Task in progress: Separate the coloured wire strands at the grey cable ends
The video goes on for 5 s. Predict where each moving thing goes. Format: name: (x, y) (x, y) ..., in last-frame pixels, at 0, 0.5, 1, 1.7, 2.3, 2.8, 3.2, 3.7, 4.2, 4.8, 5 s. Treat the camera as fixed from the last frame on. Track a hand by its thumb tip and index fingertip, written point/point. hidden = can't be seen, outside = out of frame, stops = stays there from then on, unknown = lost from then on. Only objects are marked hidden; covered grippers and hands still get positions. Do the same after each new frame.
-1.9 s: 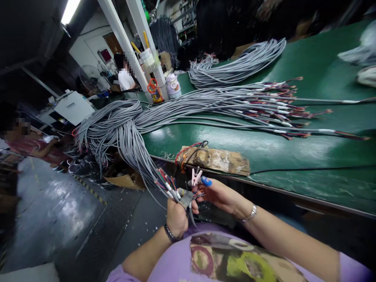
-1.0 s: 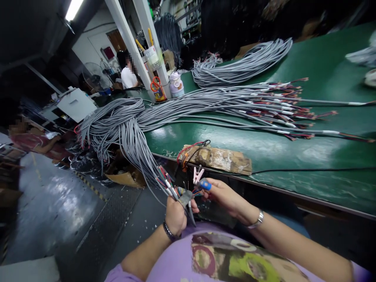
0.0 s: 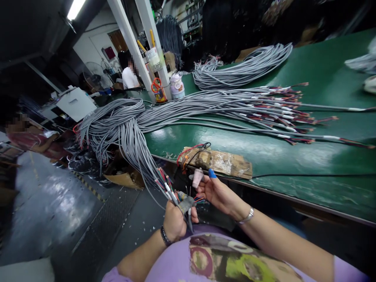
left hand: (192, 196)/(190, 202) (190, 192)/(190, 198) (189, 189)/(189, 196) (187, 192)/(187, 198) (190, 191)/(191, 199) (187, 194)/(188, 199) (188, 189)/(189, 196) (189, 190)/(189, 198) (190, 189)/(190, 197) (190, 195)/(189, 203) (194, 199)/(194, 208)
right hand: (206, 170)/(197, 181) (204, 172)/(195, 179) (201, 171)/(193, 176) (202, 173)/(194, 177) (202, 171)/(195, 175) (200, 173)/(193, 178) (200, 173)/(196, 179) (201, 174)/(194, 175) (200, 174)/(193, 175) (201, 180)/(194, 194) (197, 194)/(201, 199)

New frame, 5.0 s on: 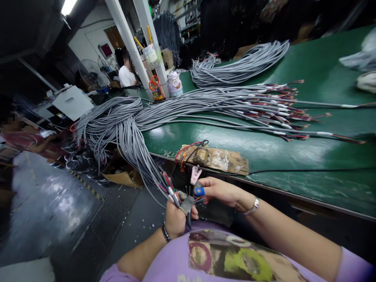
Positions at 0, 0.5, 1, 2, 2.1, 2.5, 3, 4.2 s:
bunch of grey cable ends: (174, 197) (175, 194) (169, 190) (172, 192) (171, 194) (183, 197) (175, 194) (174, 194)
left hand: (192, 196)/(192, 205) (195, 196)/(193, 202) (189, 187)/(189, 193) (190, 189)/(191, 197) (189, 190)/(190, 198) (203, 201)/(199, 210) (195, 195)/(195, 203) (192, 194)/(193, 201)
right hand: (195, 191)/(199, 196) (200, 183)/(202, 192) (200, 169)/(197, 181) (201, 167)/(192, 176) (201, 171)/(193, 181) (194, 195)/(199, 197) (196, 196)/(200, 197) (191, 189)/(194, 195)

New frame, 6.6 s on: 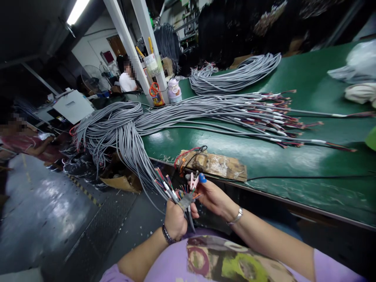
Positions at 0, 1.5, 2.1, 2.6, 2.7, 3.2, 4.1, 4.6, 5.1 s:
bunch of grey cable ends: (172, 195) (171, 196) (171, 197) (169, 199) (169, 200) (180, 200) (171, 200) (173, 195) (174, 196)
left hand: (191, 193)/(192, 198) (189, 193)/(190, 200) (189, 194)/(191, 203) (187, 196)/(189, 203) (188, 198)/(190, 205) (198, 202)/(199, 211) (186, 197)/(190, 205) (190, 194)/(193, 199) (192, 196)/(194, 202)
right hand: (200, 175)/(190, 181) (199, 173)/(192, 181) (200, 173)/(192, 178) (200, 179)/(192, 190) (198, 186)/(194, 196) (199, 196)/(200, 200) (192, 198)/(195, 201) (198, 174)/(192, 183) (201, 173)/(194, 181)

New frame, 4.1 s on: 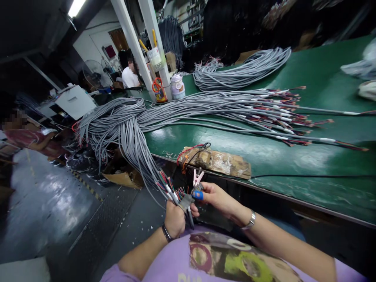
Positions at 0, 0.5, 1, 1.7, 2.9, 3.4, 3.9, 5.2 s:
bunch of grey cable ends: (173, 196) (176, 191) (176, 192) (175, 192) (172, 197) (177, 192) (177, 192) (170, 203)
left hand: (189, 193)/(193, 201) (193, 190)/(196, 195) (195, 193)/(197, 199) (193, 190)/(196, 197) (191, 195)/(193, 201) (194, 189)/(196, 196) (196, 191)/(197, 199) (190, 208)/(186, 194)
right hand: (195, 194)/(198, 197) (202, 171)/(195, 180) (204, 170)/(197, 178) (201, 171)/(194, 176) (199, 181)/(200, 186) (204, 171)/(197, 184) unknown

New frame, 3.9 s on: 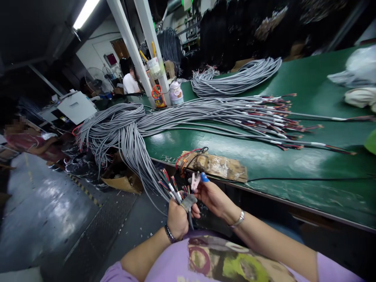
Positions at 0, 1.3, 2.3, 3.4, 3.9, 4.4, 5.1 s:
bunch of grey cable ends: (176, 196) (169, 207) (178, 218) (181, 208) (172, 207) (175, 206) (170, 203)
left hand: (194, 194)/(195, 202) (188, 212)/(185, 197) (198, 232)/(198, 214) (197, 214)/(193, 216) (186, 204)/(188, 212) (193, 208)/(191, 214) (186, 202)/(186, 211)

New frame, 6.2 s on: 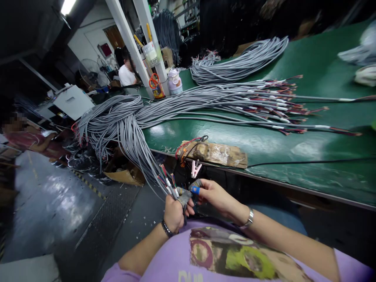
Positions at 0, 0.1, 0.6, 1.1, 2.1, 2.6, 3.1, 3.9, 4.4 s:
bunch of grey cable ends: (173, 192) (173, 192) (173, 185) (180, 179) (178, 179) (178, 181) (176, 183) (173, 187) (176, 184)
left hand: (190, 192)/(190, 199) (190, 191)/(190, 198) (187, 187)/(185, 191) (193, 182)/(191, 187) (192, 183)/(189, 187) (193, 183)/(190, 187) (191, 183)/(190, 188) (189, 186)/(188, 191) (192, 184)/(193, 190)
right hand: (191, 188)/(195, 192) (191, 188)/(195, 192) (203, 167)/(198, 176) (199, 161)/(194, 168) (202, 164)/(195, 172) (202, 161)/(191, 167) (199, 164)/(194, 170) stops

